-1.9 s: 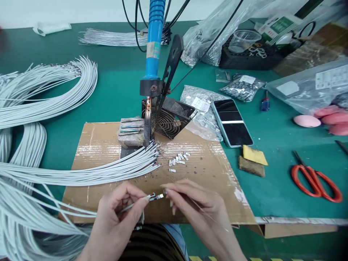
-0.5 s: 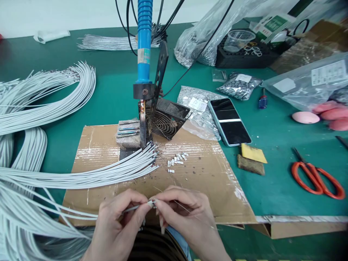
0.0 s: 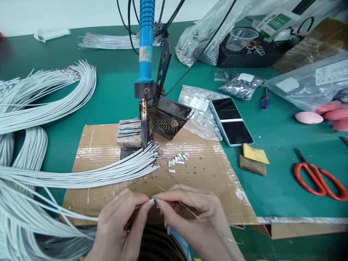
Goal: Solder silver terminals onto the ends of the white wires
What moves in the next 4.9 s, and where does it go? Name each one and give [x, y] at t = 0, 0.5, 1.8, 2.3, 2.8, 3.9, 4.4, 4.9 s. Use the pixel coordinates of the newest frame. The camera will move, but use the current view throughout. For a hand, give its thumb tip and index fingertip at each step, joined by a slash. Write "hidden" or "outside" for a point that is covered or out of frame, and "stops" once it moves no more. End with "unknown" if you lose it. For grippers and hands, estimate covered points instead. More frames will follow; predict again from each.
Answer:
thin solder wire: [193, 213] [178, 211] [181, 207] [196, 198] [193, 202] [176, 181] [176, 180] [175, 176]
pair of white wires: [130, 210] [127, 209] [128, 201] [130, 198] [131, 198] [129, 184] [128, 169] [128, 165]
small silver terminal: [156, 202] [149, 196] [150, 195] [160, 185] [156, 189] [154, 174] [149, 159] [148, 154]
left hand: [147, 203]/[154, 211] [152, 194]/[144, 204] [151, 194]/[142, 200] [151, 190]/[144, 195] [151, 191]/[147, 196] [147, 175]/[145, 180] [143, 162]/[141, 165] [142, 157]/[142, 161]
right hand: [157, 200]/[151, 206] [148, 199]/[142, 200] [155, 193]/[142, 194] [162, 179]/[161, 182] [157, 186]/[154, 185] [180, 173]/[173, 177] [162, 167]/[164, 177] [160, 164]/[164, 174]

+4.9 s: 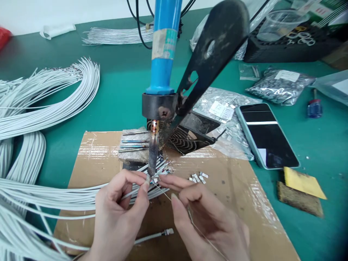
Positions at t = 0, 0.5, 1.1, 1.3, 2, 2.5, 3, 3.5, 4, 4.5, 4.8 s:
right hand: [171, 195]/[176, 214] [169, 193]/[175, 208] [170, 186]/[176, 205] [169, 188]/[175, 206] [169, 188]/[175, 208] [168, 189]/[172, 210] [167, 188]/[172, 209] [166, 186]/[171, 205] [166, 188]/[172, 205] [165, 187]/[170, 206] [163, 188]/[169, 204]

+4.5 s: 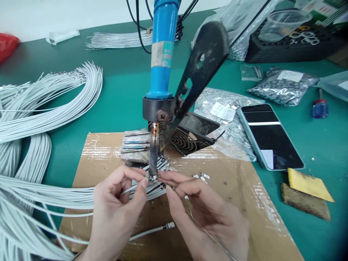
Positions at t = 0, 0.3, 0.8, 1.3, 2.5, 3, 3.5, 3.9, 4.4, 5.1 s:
right hand: [166, 186]/[171, 205] [164, 188]/[170, 203] [166, 187]/[169, 201] [167, 187]/[170, 203] [166, 189]/[168, 202] [165, 188]/[168, 202] [165, 188]/[167, 203] [165, 188]/[167, 200] [165, 188]/[167, 200] [164, 187]/[165, 197]

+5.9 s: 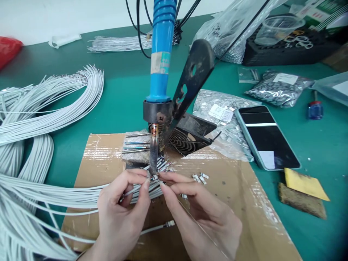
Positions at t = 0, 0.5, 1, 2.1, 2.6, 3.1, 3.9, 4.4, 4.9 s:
yellow sponge: [306, 184] [306, 184] [306, 184] [306, 184] [306, 184] [306, 184] [183, 176] [154, 185] [154, 179]
thin solder wire: [192, 218] [192, 218] [206, 225] [203, 260] [203, 259] [205, 254] [209, 246] [202, 224] [186, 236]
pair of white wires: [128, 194] [128, 194] [130, 199] [132, 255] [131, 254] [123, 241] hidden hidden hidden
small silver terminal: [156, 177] [156, 177] [157, 185] [161, 230] [163, 229] [168, 212] hidden hidden hidden
left hand: [144, 181]/[146, 188] [146, 181]/[148, 189] [149, 188]/[147, 195] [160, 245]/[151, 245] [155, 236]/[151, 245] [136, 233]/[136, 224] [123, 205]/[126, 193] [141, 188]/[147, 182] [140, 184]/[148, 178]
right hand: [163, 187]/[166, 195] [164, 187]/[164, 196] [177, 181]/[172, 183] [169, 219]/[168, 236] [169, 221]/[167, 239] unknown

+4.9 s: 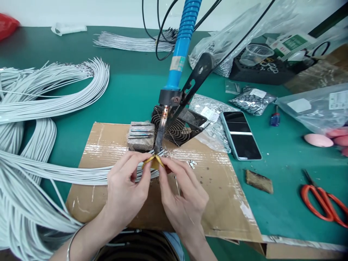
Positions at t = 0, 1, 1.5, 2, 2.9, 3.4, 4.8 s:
yellow sponge: [155, 160] [267, 176] stops
thin solder wire: [181, 197] [188, 208] [230, 205] [220, 202] [194, 222] [194, 218] [196, 241]
pair of white wires: hidden hidden [147, 239] [138, 204] [135, 214] [136, 216] [135, 222]
small silver terminal: hidden hidden hidden [196, 176] [161, 205] [164, 211] [160, 218]
left hand: [146, 161]/[152, 156] [88, 186]/[103, 180] [143, 241]/[151, 244] [153, 194]/[151, 197] [155, 202]/[152, 218] [162, 211]/[154, 219] [156, 213]/[150, 232]

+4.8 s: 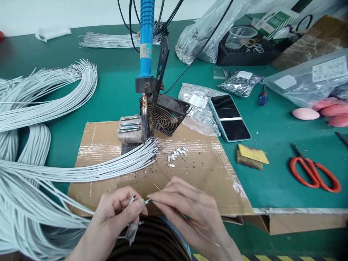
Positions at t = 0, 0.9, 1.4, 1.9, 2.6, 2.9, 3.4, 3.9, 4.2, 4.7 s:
thin solder wire: [185, 217] [182, 210] [183, 207] [185, 212] [177, 220] [184, 209] [183, 210] [187, 221] [191, 200] [179, 203]
pair of white wires: [128, 208] [125, 210] [128, 210] [128, 212] [126, 210] [127, 209] [130, 210] [124, 208] [121, 202] [124, 201]
small silver terminal: [150, 201] [150, 201] [152, 205] [153, 204] [149, 196] [153, 200] [152, 199] [150, 199] [158, 187] [147, 192]
left hand: [146, 197]/[144, 216] [150, 202]/[141, 211] [148, 205]/[143, 215] [145, 204]/[147, 218] [142, 194]/[141, 202] [142, 197]/[145, 204] [142, 194]/[145, 200] [151, 194]/[139, 202] [146, 187]/[137, 195] [145, 187]/[141, 196]
right hand: [156, 199]/[144, 199] [150, 201]/[143, 200] [150, 204]/[146, 207] [155, 201]/[149, 211] [153, 198]/[144, 198] [152, 198]/[146, 197] [147, 195]/[147, 200] [157, 198]/[149, 204] [160, 184]/[156, 187] [147, 190]/[141, 185]

